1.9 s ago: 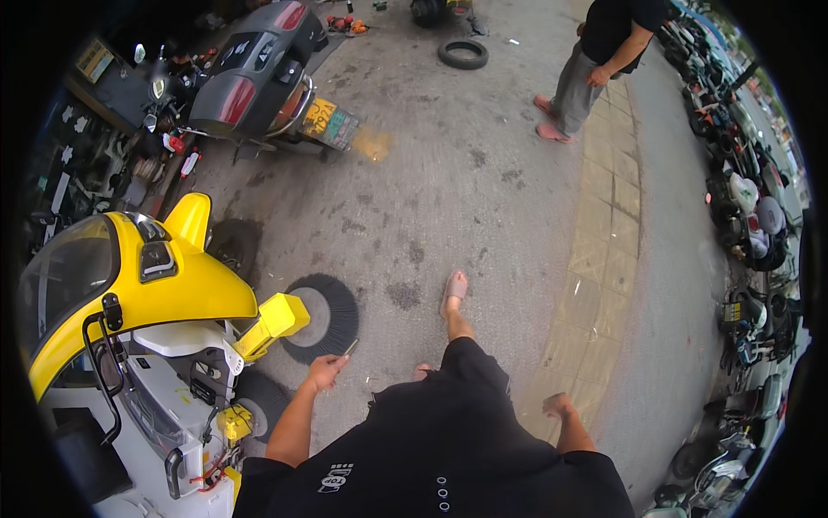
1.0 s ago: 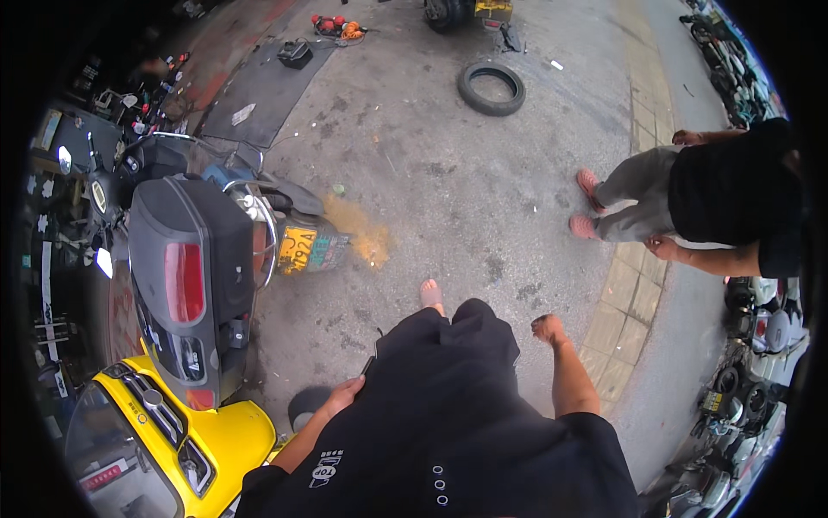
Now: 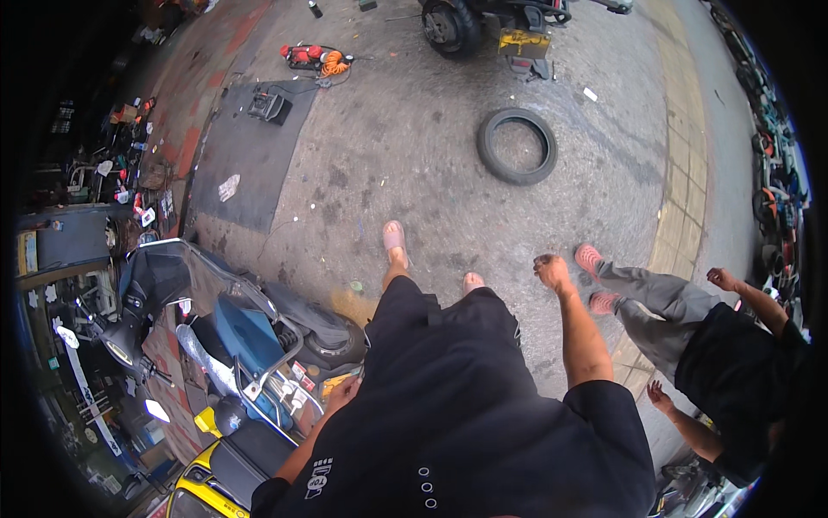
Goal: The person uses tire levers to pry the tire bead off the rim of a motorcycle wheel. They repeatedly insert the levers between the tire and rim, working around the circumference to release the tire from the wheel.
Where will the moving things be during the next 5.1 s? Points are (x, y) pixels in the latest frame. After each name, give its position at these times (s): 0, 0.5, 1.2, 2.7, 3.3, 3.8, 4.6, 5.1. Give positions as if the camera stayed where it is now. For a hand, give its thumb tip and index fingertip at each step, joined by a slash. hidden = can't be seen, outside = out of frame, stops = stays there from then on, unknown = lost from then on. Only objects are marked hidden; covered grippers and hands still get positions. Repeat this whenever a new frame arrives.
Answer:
small metal hand tool: (346, 384) (290, 290) (291, 273) hidden hidden hidden hidden hidden
left hand: (360, 379)/(364, 377) (291, 294)/(297, 290) (288, 275)/(295, 271) (290, 276)/(296, 270) (290, 274)/(296, 268) (286, 270)/(292, 265) stops
right hand: (535, 263)/(535, 267) (492, 298)/(492, 303) (489, 290)/(490, 290) (484, 285)/(486, 285) (483, 286)/(487, 284) (477, 285)/(480, 282) (479, 286)/(483, 282) (481, 286)/(487, 284)

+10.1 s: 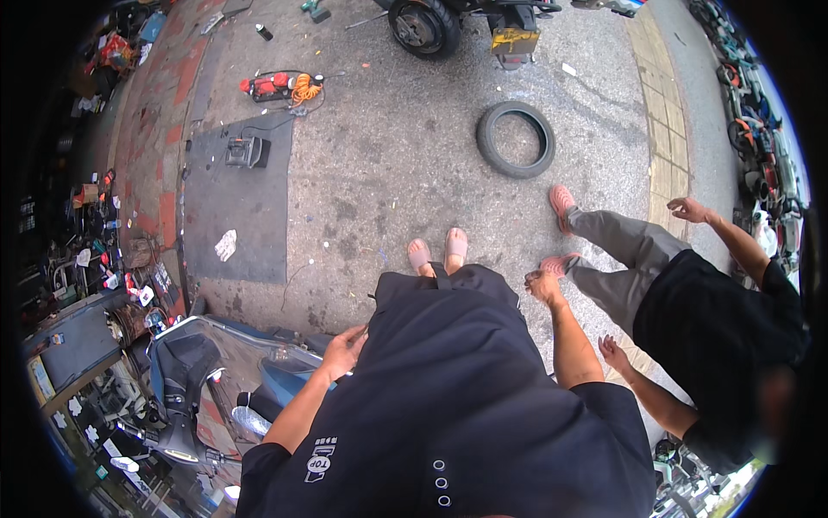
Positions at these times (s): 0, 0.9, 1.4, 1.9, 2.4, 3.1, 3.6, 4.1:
small metal hand tool: hidden (347, 297) (280, 200) (257, 103) (249, 30) outside outside hidden
left hand: (366, 336)/(366, 325) (352, 307)/(348, 297) (274, 215)/(274, 203) (250, 149)/(257, 156) (243, 34)/(251, 28) outside outside outside
right hand: (526, 288)/(527, 286) (518, 251)/(516, 253) (462, 198)/(463, 196) (433, 129)/(433, 136) (421, 44)/(420, 51) (307, 37)/(306, 44) (261, 42)/(261, 46) (224, 43)/(226, 47)

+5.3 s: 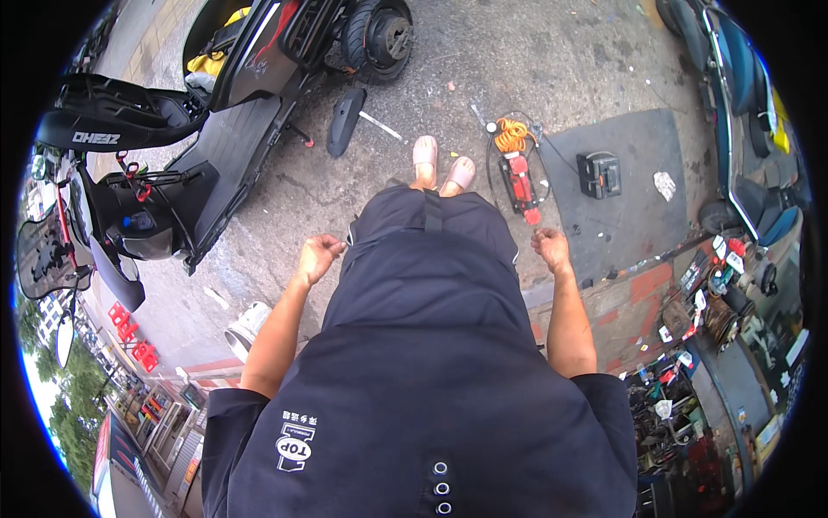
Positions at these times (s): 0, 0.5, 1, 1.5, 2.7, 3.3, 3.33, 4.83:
small metal hand tool: (344, 243) (342, 240) (340, 237) hidden (353, 269) (341, 201) (340, 195) hidden
thin metal rod: hidden hidden hidden hidden hidden (546, 215) (546, 212) (445, 56)
left hand: (344, 241)/(342, 249) (332, 227)/(328, 249) (342, 233)/(341, 245) (337, 241)/(341, 246) (355, 266)/(354, 277) (341, 203)/(336, 213) (339, 193)/(334, 203) (397, 42)/(362, 43)
right hand: (536, 231)/(534, 231) (538, 229)/(535, 229) (538, 226)/(536, 226) (538, 231)/(535, 231) (542, 225)/(540, 225) (529, 187)/(530, 188) (526, 182)/(528, 184) (371, 21)/(392, 9)

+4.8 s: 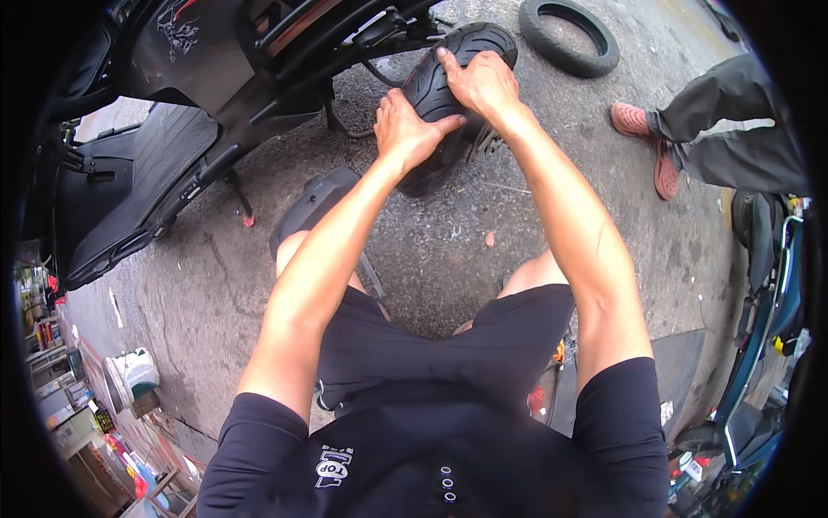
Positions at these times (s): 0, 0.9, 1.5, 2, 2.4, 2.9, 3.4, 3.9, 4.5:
motorcycle wheel with black tire: (453, 104) (476, 89) (464, 98) (442, 119) (437, 124) (431, 128) (416, 143) (418, 119) (415, 114)
orange tire sticker: hidden hidden hidden (410, 156) (404, 157) (413, 272) stops
left hand: (461, 123)/(398, 94) (492, 91)/(449, 72) (474, 106)/(441, 83) (413, 180)/(388, 139) (405, 178)/(390, 171) (368, 192)/(365, 184) (432, 116)/(403, 75) (393, 100)/(366, 91) (389, 102)/(358, 88)
right hand: (439, 54)/(485, 60) (461, 33)/(500, 36) (461, 46)/(469, 36) (412, 71)/(461, 57) (405, 71)/(475, 49) (401, 71)/(465, 44) (392, 78)/(434, 70) (501, 332)/(503, 333) (508, 301)/(507, 302)

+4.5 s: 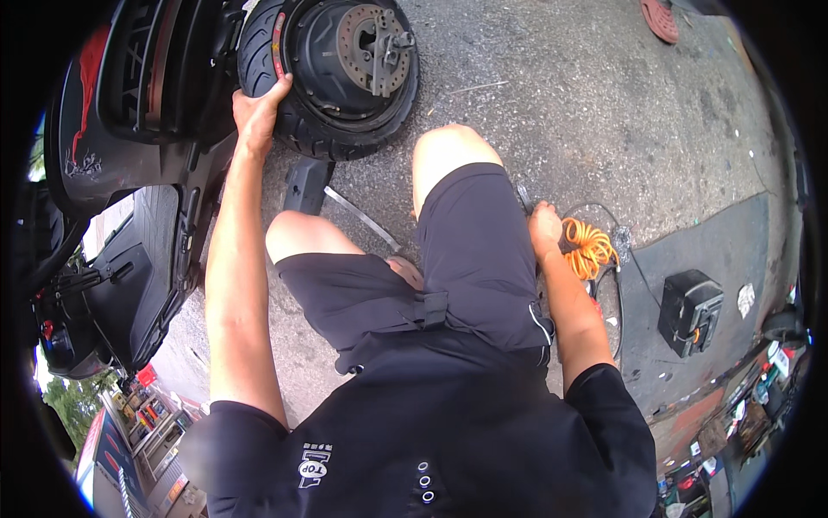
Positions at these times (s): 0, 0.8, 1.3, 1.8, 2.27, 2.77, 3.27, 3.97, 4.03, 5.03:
motorcycle wheel with black tire: (331, 67) (326, 68) (327, 67) (331, 68) (330, 81) (334, 76) (328, 70) (321, 73) (322, 71) (316, 75)
flat steel tire lever: (527, 202) (550, 158) (598, 213) (520, 127) (415, 161) (401, 152) (347, 28) (281, 24) (282, 22) (227, 28)
left hand: (289, 76)/(264, 79) (294, 80)/(264, 84) (300, 77)/(267, 84) (293, 61)/(257, 76) (287, 59)/(273, 60) (289, 61)/(257, 73) (291, 63)/(255, 73) (294, 64)/(253, 70) (294, 64)/(253, 69) (301, 62)/(258, 63)
right hand: (540, 208)/(541, 209) (539, 153)/(547, 151) (596, 232)/(602, 237) (546, 157)/(546, 125) (433, 171)/(425, 147) (419, 166)/(415, 140) (366, 33)/(352, 14) (307, 2)/outside outside (242, 7)/(253, 2)

